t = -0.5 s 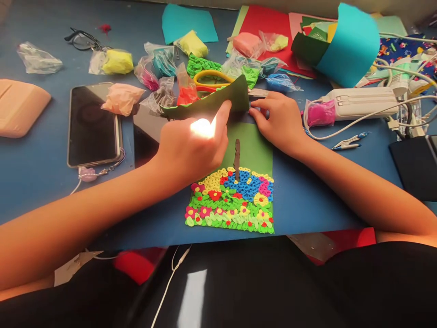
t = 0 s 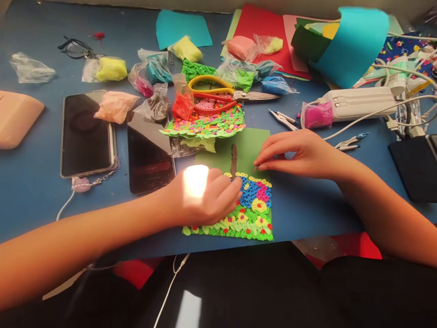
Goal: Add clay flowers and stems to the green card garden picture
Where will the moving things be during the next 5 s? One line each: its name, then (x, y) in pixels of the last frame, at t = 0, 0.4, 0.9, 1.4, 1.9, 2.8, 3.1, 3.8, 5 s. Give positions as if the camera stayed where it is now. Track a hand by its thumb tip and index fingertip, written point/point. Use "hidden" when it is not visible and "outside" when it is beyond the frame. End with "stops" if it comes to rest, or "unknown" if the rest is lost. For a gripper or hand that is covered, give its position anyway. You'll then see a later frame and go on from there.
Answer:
left hand: (236, 195)/(230, 191) (232, 197)/(243, 180) (233, 194)/(244, 180) (234, 194)/(245, 176) (232, 195)/(244, 177) (230, 193)/(243, 179) (230, 194)/(243, 180) (238, 183)/(245, 164) (249, 173)/(245, 191)
right hand: (262, 168)/(256, 170) (257, 168)/(249, 175) (255, 169)/(246, 175) (263, 180)/(253, 174) (257, 183)/(248, 172) (255, 172)/(249, 165) (255, 168)/(249, 162) (262, 167)/(257, 167) (307, 152)/(295, 171)

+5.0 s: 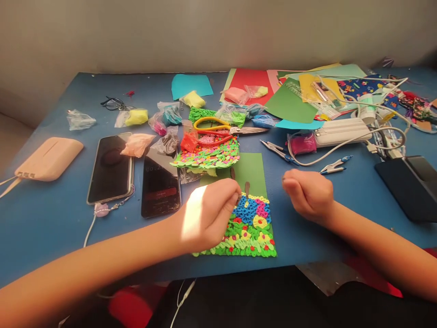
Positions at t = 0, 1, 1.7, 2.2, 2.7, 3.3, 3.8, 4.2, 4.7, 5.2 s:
left hand: (239, 198)/(237, 212) (249, 201)/(247, 196) (249, 205)/(255, 195) (248, 205)/(254, 196) (249, 201)/(253, 194) (249, 201)/(249, 196) (250, 201)/(252, 190) (248, 201)/(252, 190) (251, 202)/(252, 192) (255, 205)/(253, 190)
right hand: (284, 179)/(280, 194) (264, 187)/(263, 189) (261, 186)/(255, 189) (265, 194)/(257, 196) (262, 193)/(268, 202) (261, 189)/(263, 198) (259, 184)/(270, 195) (259, 180)/(270, 189) (258, 177)/(253, 171) (268, 182)/(260, 175)

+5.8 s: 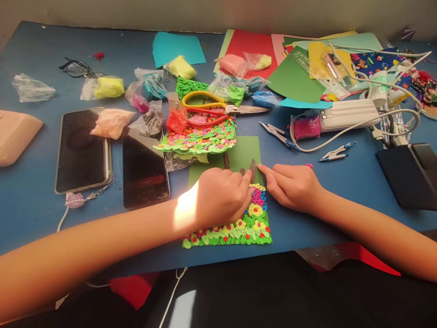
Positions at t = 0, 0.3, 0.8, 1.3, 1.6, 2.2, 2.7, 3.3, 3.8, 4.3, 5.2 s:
left hand: (253, 190)/(250, 174) (254, 191)/(250, 174) (255, 183)/(247, 169) (255, 186)/(249, 172) (256, 191)/(249, 177) (254, 195)/(249, 181) (253, 198)/(248, 188) (250, 197)/(247, 187) (248, 197)/(248, 185) (248, 198)/(248, 188) (250, 194)/(249, 179)
right hand: (265, 176)/(256, 167) (265, 177)/(255, 169) (264, 175)/(255, 165) (265, 179)/(256, 173) (265, 181)/(256, 175) (266, 184)/(256, 181) (265, 189)/(252, 183) (263, 183)/(249, 176) (258, 174)/(248, 166) (257, 162)/(248, 154) (261, 167)/(251, 158)

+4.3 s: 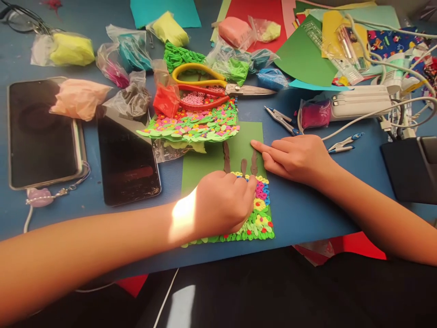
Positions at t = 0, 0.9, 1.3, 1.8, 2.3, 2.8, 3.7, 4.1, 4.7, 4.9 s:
left hand: (252, 194)/(251, 182) (256, 190)/(253, 172) (258, 190)/(253, 171) (261, 191)/(254, 171) (260, 193)/(254, 175) (260, 194)/(255, 174) (259, 190)/(255, 170) (258, 195)/(255, 179) stops
right hand: (262, 154)/(252, 144) (269, 160)/(256, 148) (273, 171)/(258, 162) (272, 166)/(257, 155) (276, 179)/(261, 175) (278, 181)/(261, 177) (277, 176)/(260, 172) (273, 180)/(257, 175) (270, 173)/(255, 167) (271, 171)/(255, 163)

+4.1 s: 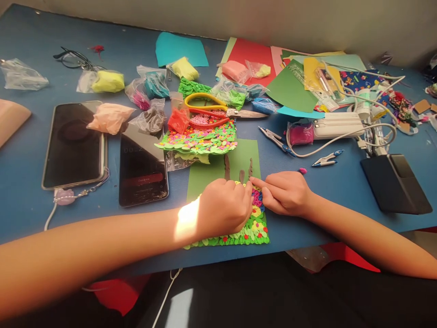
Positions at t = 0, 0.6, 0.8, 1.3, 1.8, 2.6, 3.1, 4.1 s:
thin brown clay stem: (251, 169) (250, 169) (250, 170) (250, 169) (248, 179) stops
left hand: (252, 199)/(250, 186) (250, 198)/(249, 185) (250, 199)/(250, 185) (251, 199)/(250, 183) (246, 235)/(280, 217) (203, 263)/(223, 261) (186, 232)/(194, 221) (204, 173)/(218, 164)
right hand: (264, 186)/(251, 182) (262, 180)/(250, 176) (263, 178)/(250, 172) (263, 182)/(251, 179) (266, 233)/(270, 224) (228, 307)/(211, 263) (230, 170)/(219, 175) (229, 147)/(225, 148)

